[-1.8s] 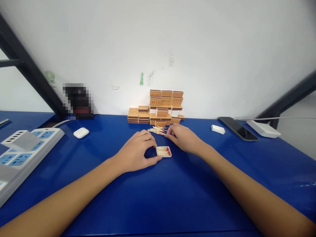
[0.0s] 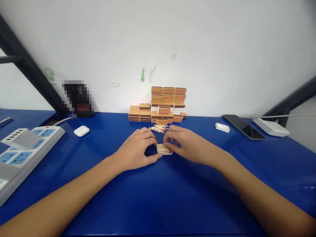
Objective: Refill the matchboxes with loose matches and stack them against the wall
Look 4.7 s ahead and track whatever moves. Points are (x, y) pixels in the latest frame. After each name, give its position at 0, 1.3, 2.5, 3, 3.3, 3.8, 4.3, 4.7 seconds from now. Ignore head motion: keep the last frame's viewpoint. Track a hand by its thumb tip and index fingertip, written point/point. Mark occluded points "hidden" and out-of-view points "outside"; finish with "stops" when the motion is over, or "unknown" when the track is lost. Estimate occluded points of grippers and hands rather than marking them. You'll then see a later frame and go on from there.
right hand: (167, 143)/(168, 147) (164, 137)/(166, 139) (166, 147)/(166, 150) (172, 141)/(171, 146) (169, 146)/(168, 150) (165, 145)/(164, 150) (167, 144)/(167, 149) (172, 143)/(172, 146)

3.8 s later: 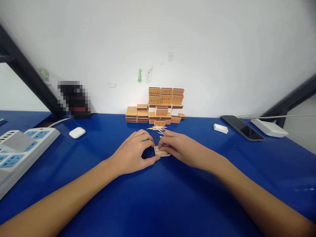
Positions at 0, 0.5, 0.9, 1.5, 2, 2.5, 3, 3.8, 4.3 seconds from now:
right hand: (163, 147)/(162, 152) (165, 146)/(165, 151) (170, 145)/(170, 148) (171, 145)/(175, 148) (167, 145)/(169, 150) (163, 148)/(164, 152) (164, 147)/(165, 151) (170, 143)/(173, 147) (173, 139)/(176, 142)

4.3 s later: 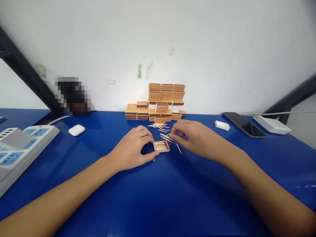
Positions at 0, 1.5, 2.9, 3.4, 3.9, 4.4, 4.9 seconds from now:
white matchbox tray full of matches: (161, 147) (162, 148) (161, 147) (160, 145) (161, 141) (163, 135) (164, 129)
orange matchbox sleeve: hidden hidden hidden (138, 137) (146, 138) (149, 134) (148, 128)
left hand: (160, 153)/(156, 147) (159, 154)/(156, 147) (160, 154)/(157, 141) (139, 142)/(140, 134) (147, 145)/(147, 135) (150, 142)/(150, 130) (148, 134)/(147, 122)
right hand: (173, 135)/(177, 139) (169, 142)/(168, 147) (172, 135)/(175, 138) (165, 150)/(168, 145) (167, 147)/(168, 140) (167, 142)/(169, 133) (166, 134)/(171, 126)

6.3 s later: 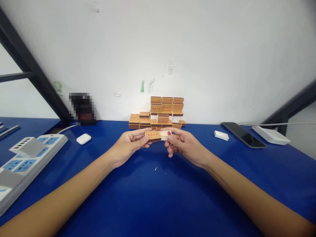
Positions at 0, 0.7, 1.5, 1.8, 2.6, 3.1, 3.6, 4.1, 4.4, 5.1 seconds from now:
white matchbox tray full of matches: (164, 135) (165, 137) (159, 139) hidden hidden hidden hidden hidden hidden hidden
orange matchbox sleeve: (153, 136) (155, 139) (154, 139) (131, 112) (133, 115) stops
white matchbox tray: (221, 136) (221, 136) (221, 136) (221, 136) (221, 136) (221, 136) (221, 136) (221, 136) (217, 137) (206, 140)
left hand: (150, 137)/(153, 128) (150, 138)/(155, 133) (153, 135)/(155, 128) (133, 110)/(132, 111) (134, 115)/(129, 111) (136, 115)/(132, 112) (150, 143)/(151, 139) (149, 144)/(150, 139) (148, 143)/(150, 139) (151, 148)/(151, 141)

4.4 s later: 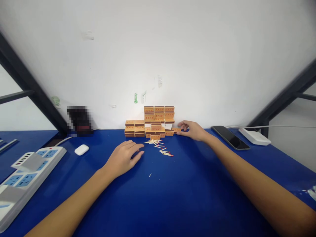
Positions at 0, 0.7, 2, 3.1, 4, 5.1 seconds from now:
white matchbox tray: (207, 141) (195, 146) (156, 163) stops
small bunch of red-tipped matches: (167, 153) (167, 153) (164, 157) (158, 164) stops
left hand: (143, 152)/(144, 147) (145, 156)/(146, 149) (154, 169)/(151, 162) stops
right hand: (177, 133)/(178, 127) (187, 150)/(185, 141) (166, 156)/(170, 161) (158, 163)/(159, 165) (160, 164)/(162, 168) (159, 146)/(160, 144)

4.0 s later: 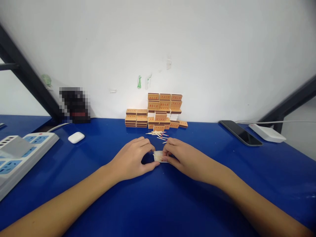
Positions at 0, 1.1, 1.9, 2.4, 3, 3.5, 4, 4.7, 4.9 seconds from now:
bunch of loose red-tipped matches: (157, 134) (157, 134) (160, 142) (165, 144) (162, 155) stops
right hand: (164, 156)/(166, 160) (163, 137)/(164, 135) (164, 143)/(165, 142) (168, 144)/(172, 147) (163, 156)/(164, 157) (166, 152)/(167, 154) (163, 154)/(163, 155) (164, 147)/(165, 151) (164, 151)/(164, 155)

